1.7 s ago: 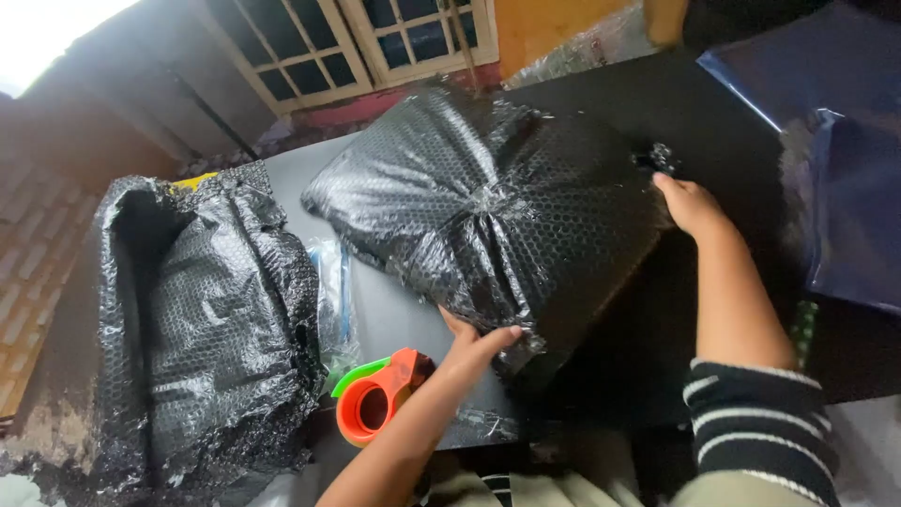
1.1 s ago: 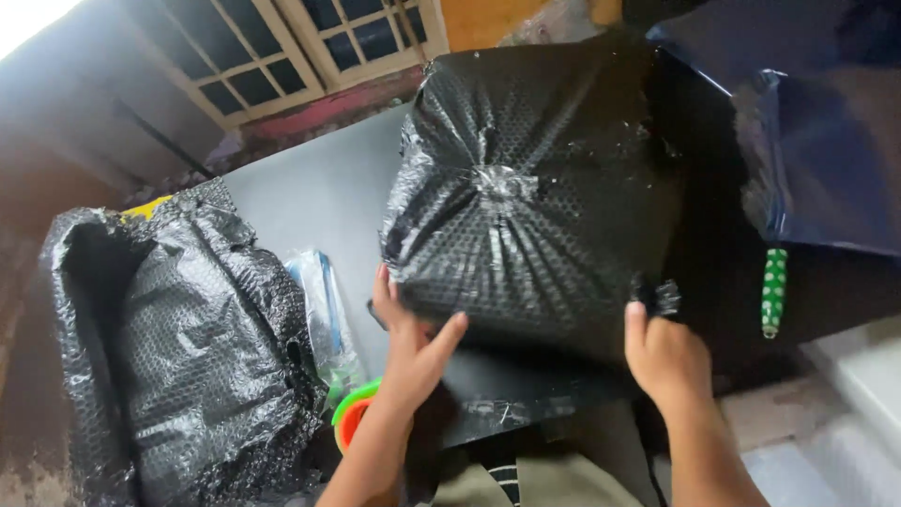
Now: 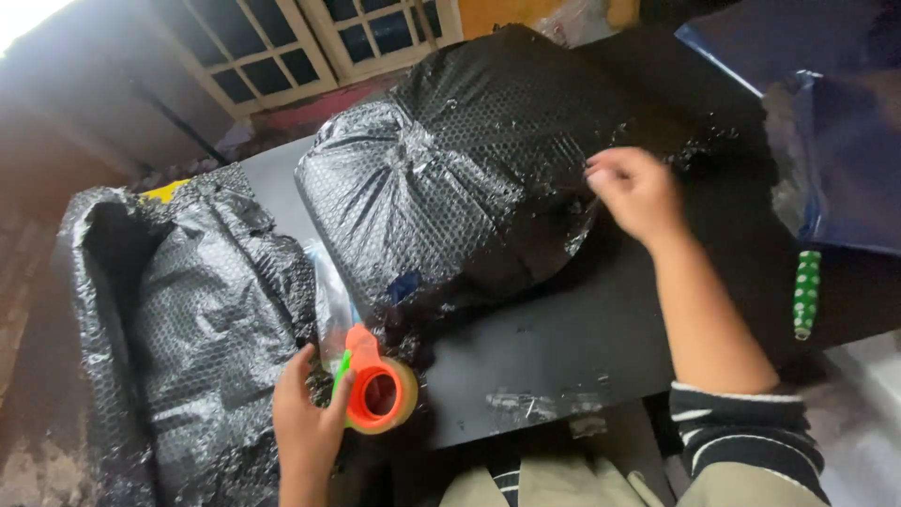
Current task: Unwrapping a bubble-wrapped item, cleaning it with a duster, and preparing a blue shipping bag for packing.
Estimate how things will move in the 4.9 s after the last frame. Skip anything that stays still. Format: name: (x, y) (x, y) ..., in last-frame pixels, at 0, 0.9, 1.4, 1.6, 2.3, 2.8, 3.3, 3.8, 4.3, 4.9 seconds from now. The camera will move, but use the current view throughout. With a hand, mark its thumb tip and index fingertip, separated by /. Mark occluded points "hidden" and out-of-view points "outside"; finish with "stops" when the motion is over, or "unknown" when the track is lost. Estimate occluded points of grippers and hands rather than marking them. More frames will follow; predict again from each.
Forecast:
black bubble-wrapped package: (472, 176) (477, 160) (495, 187) (495, 187) (494, 177) stops
left hand: (349, 374)/(312, 347) (357, 273)/(323, 233) (416, 329)/(391, 261) (458, 335)/(442, 278) (485, 308)/(456, 269) (494, 299)/(494, 278) (489, 284)/(495, 270) (492, 294)/(494, 270) (509, 305)/(501, 280) (508, 303)/(501, 280)
right hand: (597, 175)/(592, 164) (626, 166)/(656, 167) (568, 308)/(559, 260) (538, 276)/(539, 253) (530, 251)/(529, 251) (531, 271)/(536, 270) (531, 282)/(531, 267) (547, 275)/(552, 277) (519, 278)/(519, 250) (534, 250)/(534, 253)

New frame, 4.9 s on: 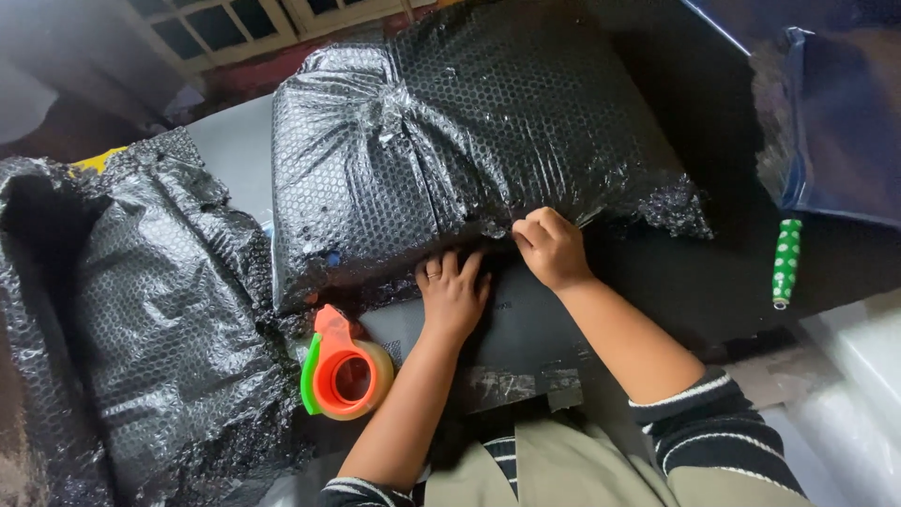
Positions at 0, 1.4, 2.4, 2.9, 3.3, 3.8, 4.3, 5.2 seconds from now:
piece of clear tape: (565, 394) (565, 394) (570, 392) (569, 343) (491, 231) (489, 237) (491, 234) (594, 174)
right hand: (514, 223)/(513, 227) (540, 257)/(533, 250) (584, 405)/(578, 409) (590, 370)/(590, 357) (500, 242)/(504, 241) (498, 242)/(506, 241) (504, 239)/(513, 242) (543, 226)/(592, 201)

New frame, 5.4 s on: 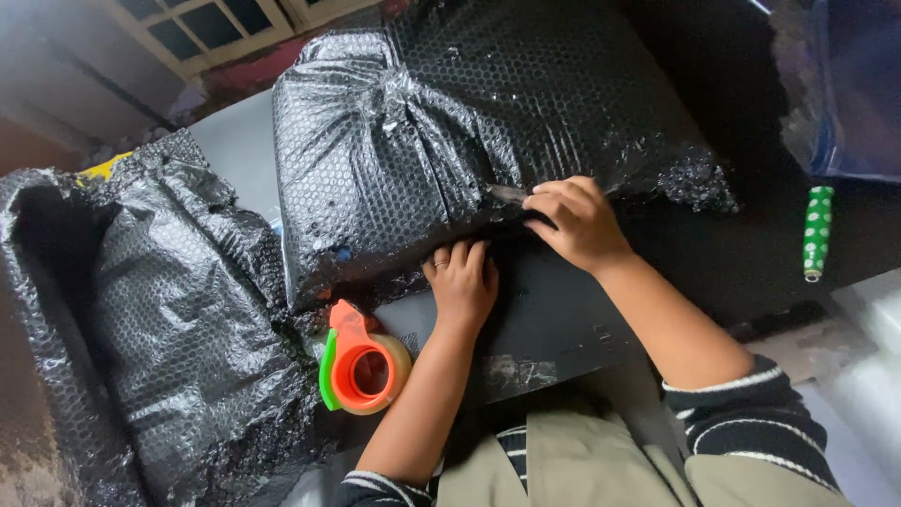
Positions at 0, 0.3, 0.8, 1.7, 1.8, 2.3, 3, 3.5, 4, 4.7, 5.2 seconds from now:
piece of clear tape: (508, 194) (529, 188) (530, 200) (551, 179) (569, 174) (541, 187) (541, 192) (543, 190) (570, 164) (558, 202) (538, 199)
left hand: (489, 262)/(485, 247) (507, 261)/(513, 242) (499, 214)/(501, 194) (514, 240)/(510, 240) (515, 241)/(511, 238) (508, 231)/(514, 232) (525, 227)/(534, 215) (527, 211)/(533, 201) stops
right hand: (530, 215)/(531, 201) (529, 206)/(540, 198) (530, 226)/(544, 213) (541, 220)/(550, 208) (552, 212)/(565, 195) (535, 241)/(548, 212) (552, 199)/(559, 204) (561, 198)/(564, 205) (555, 205)/(584, 182) (553, 201)/(572, 204) (550, 208)/(545, 200)

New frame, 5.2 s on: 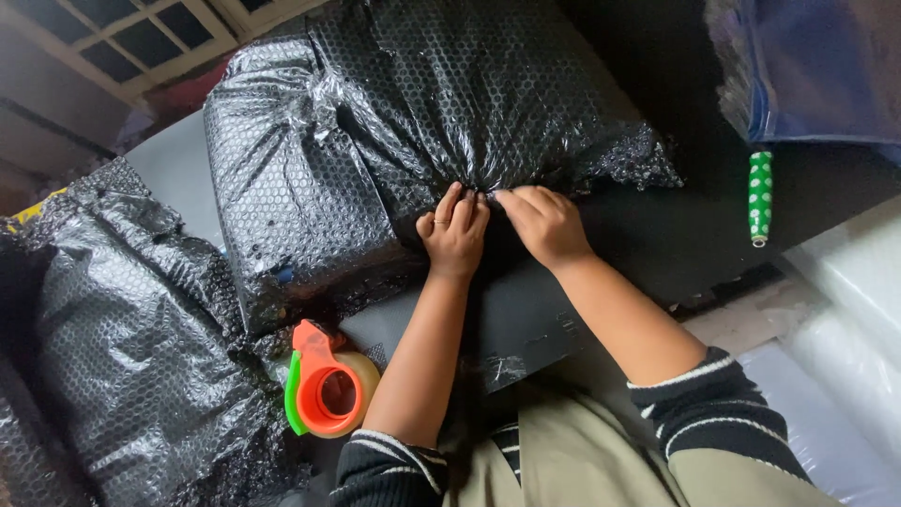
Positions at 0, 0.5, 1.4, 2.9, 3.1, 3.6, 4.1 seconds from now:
black bubble-wrapped package: (415, 120) (418, 125) (475, 83) (507, 56) (507, 51) (509, 64) (506, 64)
left hand: (480, 205)/(485, 197) (509, 231)/(485, 174) (362, 259)/(321, 239) (438, 234)/(445, 234) (435, 232)/(439, 230) (440, 244)/(446, 230) (448, 245)/(453, 226)
right hand: (503, 202)/(497, 194) (505, 193)/(497, 180) (502, 217)/(498, 211) (466, 247)/(470, 224) (470, 252)/(469, 218) (501, 211)/(489, 211) (495, 221)/(487, 219)

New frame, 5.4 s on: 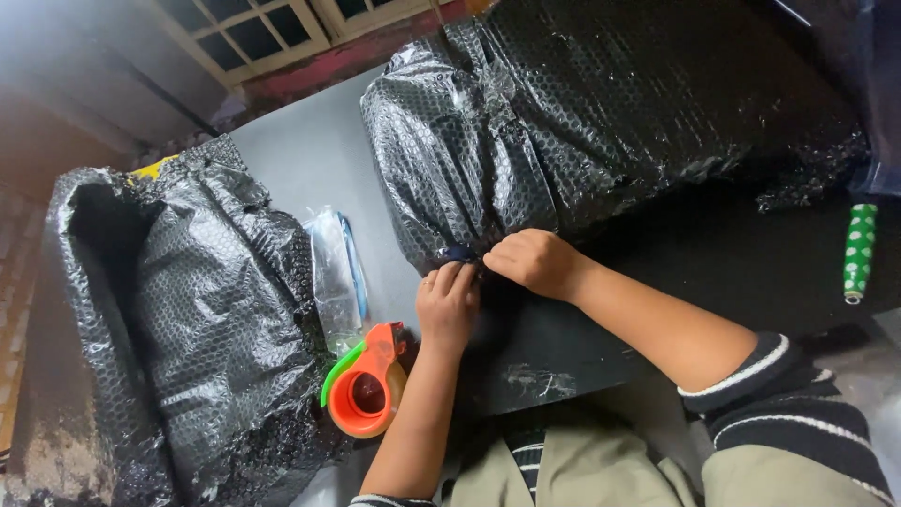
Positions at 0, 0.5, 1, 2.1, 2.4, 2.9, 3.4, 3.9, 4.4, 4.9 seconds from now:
black bubble-wrapped package: (584, 120) (587, 115) (593, 120) (572, 153) (572, 157) (567, 158) (568, 158) (568, 158) (570, 153) (577, 118)
piece of clear tape: (521, 377) (521, 377) (521, 377) (521, 377) (521, 377) (521, 377) (521, 377) (516, 376) (511, 412) (517, 434)
left hand: (473, 279)/(472, 270) (469, 265)/(469, 258) (478, 268)/(465, 249) (462, 258)/(464, 248) (461, 257)/(464, 248) (461, 255)/(464, 250) (463, 255)/(465, 250) (466, 254)/(467, 249) (465, 254)/(464, 248) (464, 257)/(446, 244)
right hand: (495, 254)/(492, 261) (488, 247)/(488, 245) (477, 249)/(494, 249) (562, 392)/(562, 375) (557, 380)/(555, 360) (527, 370)/(532, 373) (526, 362)/(535, 366) (520, 386)/(533, 380) (522, 431)/(529, 430) (545, 430)/(540, 439)

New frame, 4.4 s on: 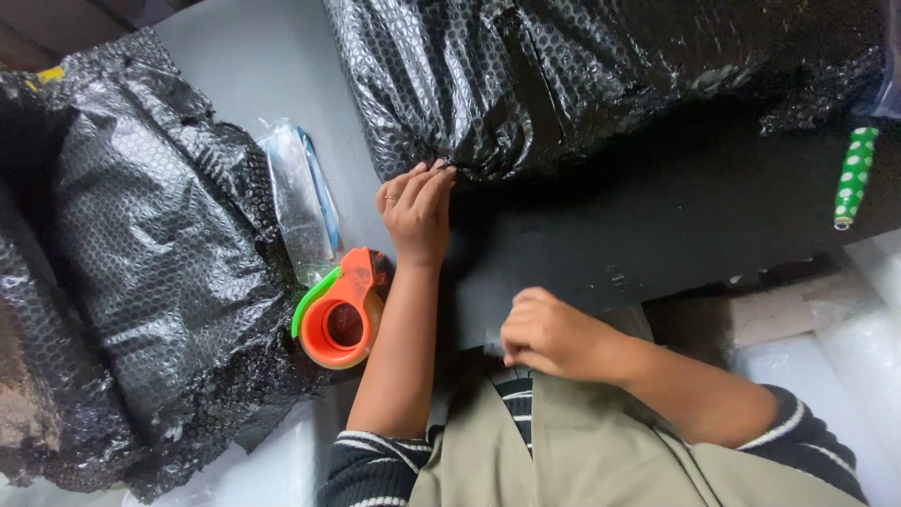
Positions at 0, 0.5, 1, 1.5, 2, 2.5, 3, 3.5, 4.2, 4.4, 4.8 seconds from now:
black bubble-wrapped package: (577, 54) (586, 11) (575, 22) (571, 27) (574, 15) (577, 3) (574, 3) outside (569, 16) (568, 19) (528, 38)
piece of clear tape: (496, 342) (503, 363) (519, 357) (458, 192) (446, 167) (442, 165) (447, 159) hidden hidden hidden hidden
left hand: (450, 176)/(450, 168) (448, 181)/(429, 164) (448, 179)/(434, 168) (448, 188)/(432, 169) (450, 182)/(437, 168) (445, 174)/(437, 175) (435, 165)/(425, 164) (427, 193)/(421, 164) (397, 182)/(369, 144) (421, 185)/(387, 147) (480, 198)/(460, 174)
right hand: (509, 360)/(517, 358) (535, 358)/(531, 366) (511, 387)/(522, 359) (466, 182)/(468, 174) (458, 158)/(469, 171) (458, 158)/(449, 163) (458, 169)/(447, 139) (454, 177)/(428, 138) (837, 32)/(852, 3) (798, 53)/(819, 31) (692, 176)/(722, 169)

